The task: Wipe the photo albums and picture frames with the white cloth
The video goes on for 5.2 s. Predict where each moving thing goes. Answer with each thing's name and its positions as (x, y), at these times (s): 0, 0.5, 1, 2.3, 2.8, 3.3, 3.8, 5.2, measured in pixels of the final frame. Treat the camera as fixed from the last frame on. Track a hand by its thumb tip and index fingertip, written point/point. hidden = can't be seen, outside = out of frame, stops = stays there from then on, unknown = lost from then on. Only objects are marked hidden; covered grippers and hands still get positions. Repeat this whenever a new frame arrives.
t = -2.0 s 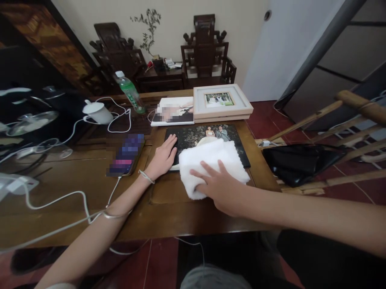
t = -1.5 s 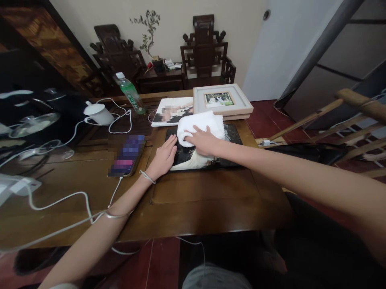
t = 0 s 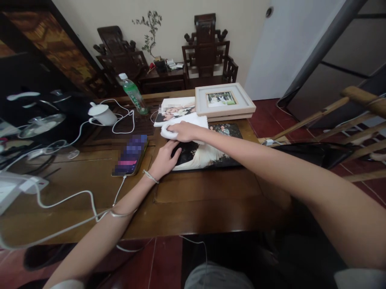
white cloth: (186, 125) (236, 127) (233, 154) (215, 139) (212, 140) (215, 147) (194, 132) (195, 149)
left hand: (182, 149)/(185, 142) (182, 148)/(184, 140) (182, 149)/(183, 140) (182, 149)/(182, 140) (182, 149)/(182, 140) (182, 149)/(183, 140) (171, 143)/(176, 130) (150, 135)/(155, 130)
right hand: (177, 136)/(168, 135) (244, 142)/(228, 140) (246, 174)/(223, 174) (221, 156)/(203, 154) (216, 160)/(196, 156) (223, 166)/(202, 164) (196, 148)/(180, 148) (188, 175)/(179, 169)

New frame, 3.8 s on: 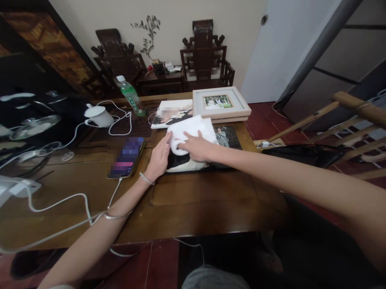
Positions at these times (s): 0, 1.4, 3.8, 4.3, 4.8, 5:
white cloth: (192, 134) (192, 150) (294, 15) (245, 156) (261, 108) (238, 141)
dark wedding photo board with white back and stand: (205, 149) (205, 149) (220, 68) (220, 126) (205, 148) (203, 153)
left hand: (169, 144)/(173, 132) (147, 136)/(153, 132) (184, 153)/(189, 145) (174, 143)/(177, 139) (168, 141)/(172, 139) (169, 143)/(173, 142)
right hand: (194, 150)/(177, 149) (186, 177)/(177, 171) (246, 57)/outside (242, 127)/(231, 117) (265, 128)/(263, 126) (250, 153)/(241, 161)

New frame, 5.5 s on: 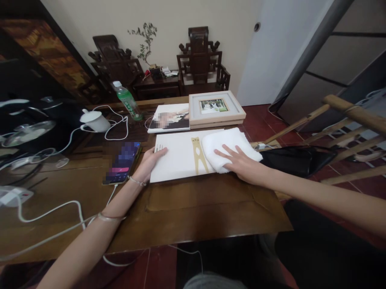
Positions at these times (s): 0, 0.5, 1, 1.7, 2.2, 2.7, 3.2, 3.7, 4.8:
white cloth: (229, 149) (229, 151) (230, 152) (219, 131) (235, 161) (222, 136) (232, 156) (223, 141) (223, 141)
left hand: (168, 150)/(167, 147) (171, 153)/(160, 144) (176, 158)/(171, 146) stops
right hand: (243, 166)/(225, 169) (237, 169)/(221, 170) (235, 170)/(219, 170) (225, 143)/(209, 142) (245, 183)/(223, 181) (226, 150)/(210, 150) (238, 178)/(218, 175) (227, 156)/(210, 156) (227, 157)/(210, 155)

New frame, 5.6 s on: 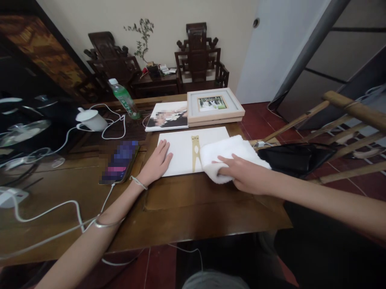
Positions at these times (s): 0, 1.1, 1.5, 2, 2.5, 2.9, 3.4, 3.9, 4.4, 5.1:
white cloth: (232, 158) (206, 159) (201, 138) (204, 156) (202, 148) (205, 154) (203, 149) (204, 158) (200, 158) (196, 154)
right hand: (239, 177)/(217, 178) (209, 176)/(189, 178) (200, 153)/(184, 151) (208, 173)/(189, 174) (200, 167)/(186, 163) (203, 173)/(189, 173) (195, 165)/(187, 167) (204, 176)/(188, 176) (200, 177)/(185, 174) (192, 171)/(182, 172)

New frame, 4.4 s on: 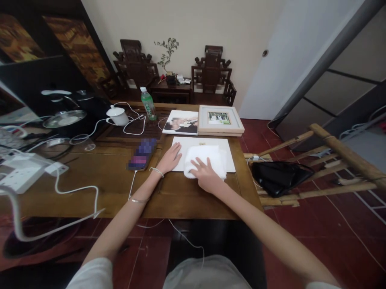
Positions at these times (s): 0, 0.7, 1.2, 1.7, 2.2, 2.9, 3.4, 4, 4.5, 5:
white cloth: (205, 161) (202, 158) (201, 151) (204, 162) (190, 155) (190, 140) (229, 148) (226, 147) (229, 161) (227, 155)
left hand: (182, 154)/(183, 146) (181, 153)/(183, 146) (181, 154)/(184, 146) (181, 154)/(183, 146) (169, 144)/(175, 139) (182, 154)/(185, 150) stops
right hand: (203, 176)/(191, 172) (197, 170)/(189, 170) (197, 163)/(187, 161) (203, 178)/(191, 177) (184, 170)/(175, 169) (180, 145)/(172, 141) (233, 161)/(220, 159) (227, 162)/(215, 157) (228, 180)/(222, 181) (221, 168)/(215, 168)

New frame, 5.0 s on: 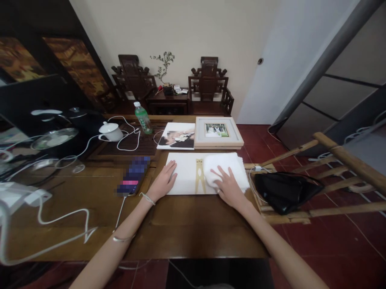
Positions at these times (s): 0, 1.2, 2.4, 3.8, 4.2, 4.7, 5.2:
white cloth: (225, 172) (227, 178) (224, 161) (228, 184) (223, 161) (227, 184) (218, 166)
right hand: (219, 188)/(212, 187) (223, 197)/(217, 199) (215, 173)/(212, 170) (224, 203)/(217, 203) (214, 172)/(210, 169) (224, 204)/(218, 207) (215, 182)/(203, 176)

